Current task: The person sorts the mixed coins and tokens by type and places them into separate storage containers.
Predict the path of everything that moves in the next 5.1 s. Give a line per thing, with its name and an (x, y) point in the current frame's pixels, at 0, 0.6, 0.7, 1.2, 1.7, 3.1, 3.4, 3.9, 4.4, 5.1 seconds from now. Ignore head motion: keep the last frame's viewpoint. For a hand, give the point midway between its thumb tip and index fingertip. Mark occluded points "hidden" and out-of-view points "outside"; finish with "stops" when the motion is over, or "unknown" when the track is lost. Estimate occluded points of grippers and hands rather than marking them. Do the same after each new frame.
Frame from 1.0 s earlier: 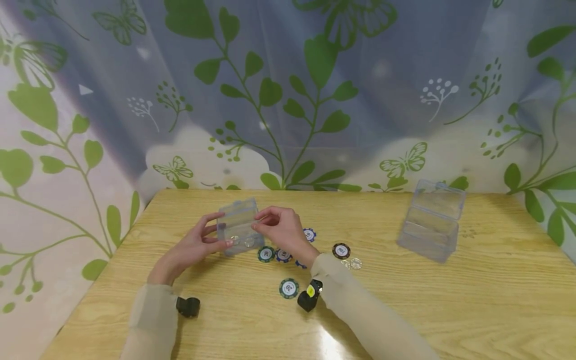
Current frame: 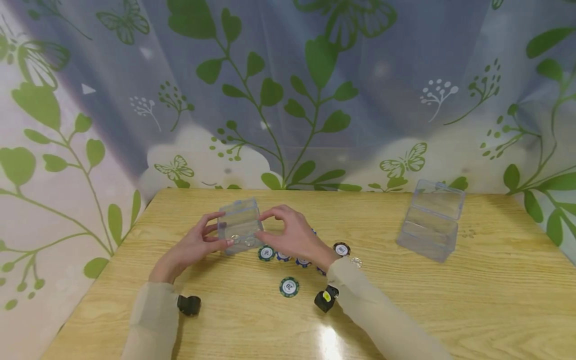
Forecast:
right hand: (259, 224) (275, 222) (279, 221) (291, 222) (302, 224) (342, 250) (348, 257) (349, 260) stops

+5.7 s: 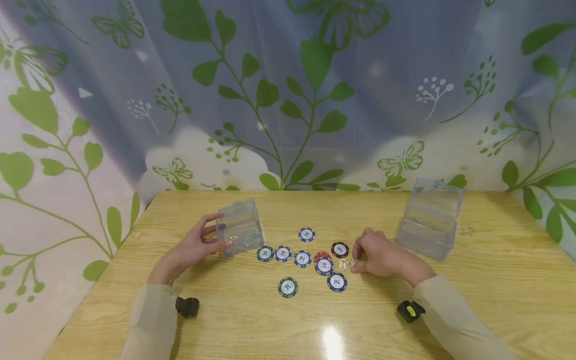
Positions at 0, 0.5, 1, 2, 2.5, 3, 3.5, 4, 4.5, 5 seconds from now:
gold coin: (353, 263) (353, 263) (355, 260) (346, 245) (335, 238) (320, 234) (304, 229) (294, 224) (276, 221) (264, 221)
right hand: (350, 263) (348, 259) (350, 258) (342, 241) (332, 236) (317, 232) (302, 228) (291, 223) (276, 221) (264, 219)

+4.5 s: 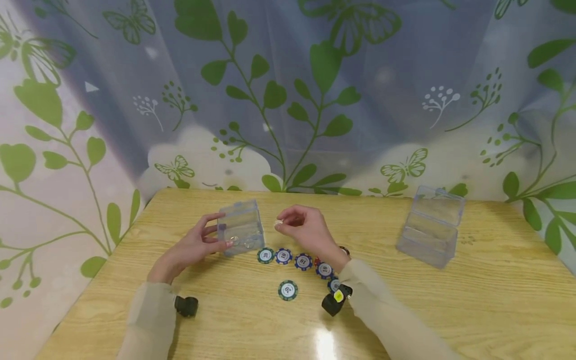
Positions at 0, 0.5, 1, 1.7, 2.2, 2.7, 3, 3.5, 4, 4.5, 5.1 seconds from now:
gold coin: (278, 223) (266, 222) (258, 221) hidden hidden hidden hidden hidden hidden hidden hidden
right hand: (278, 222) (266, 220) (259, 220) (258, 220) (266, 222) (276, 230) (285, 230) (302, 234) (321, 242) (332, 247) (344, 258)

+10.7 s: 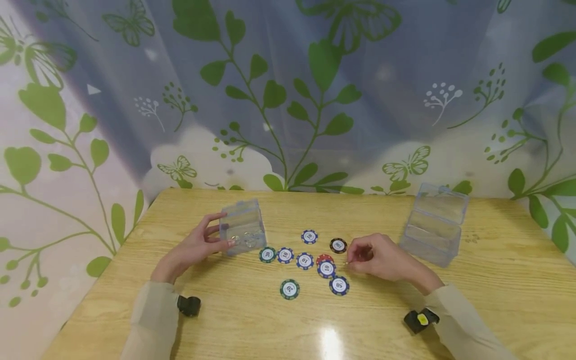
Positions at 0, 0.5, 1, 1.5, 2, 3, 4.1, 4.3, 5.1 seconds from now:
gold coin: (347, 263) (343, 253) (329, 246) (313, 237) (298, 231) (270, 228) (241, 230) (241, 230) hidden
right hand: (346, 262) (341, 252) (328, 245) (312, 235) (298, 229) (271, 224) (263, 225) (265, 229) (282, 227)

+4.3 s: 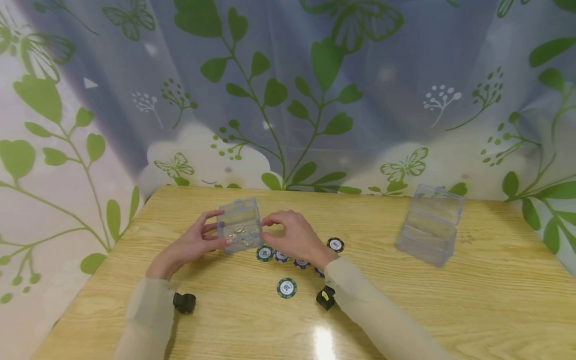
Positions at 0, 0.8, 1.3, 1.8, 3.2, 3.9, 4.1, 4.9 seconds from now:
left hand: (231, 222) (226, 219) (233, 222) (240, 225) (264, 225) (295, 229) (306, 233) (327, 255)
right hand: (263, 227) (280, 226) (297, 223) (324, 225) (387, 220) (412, 221) (421, 219) (437, 229)

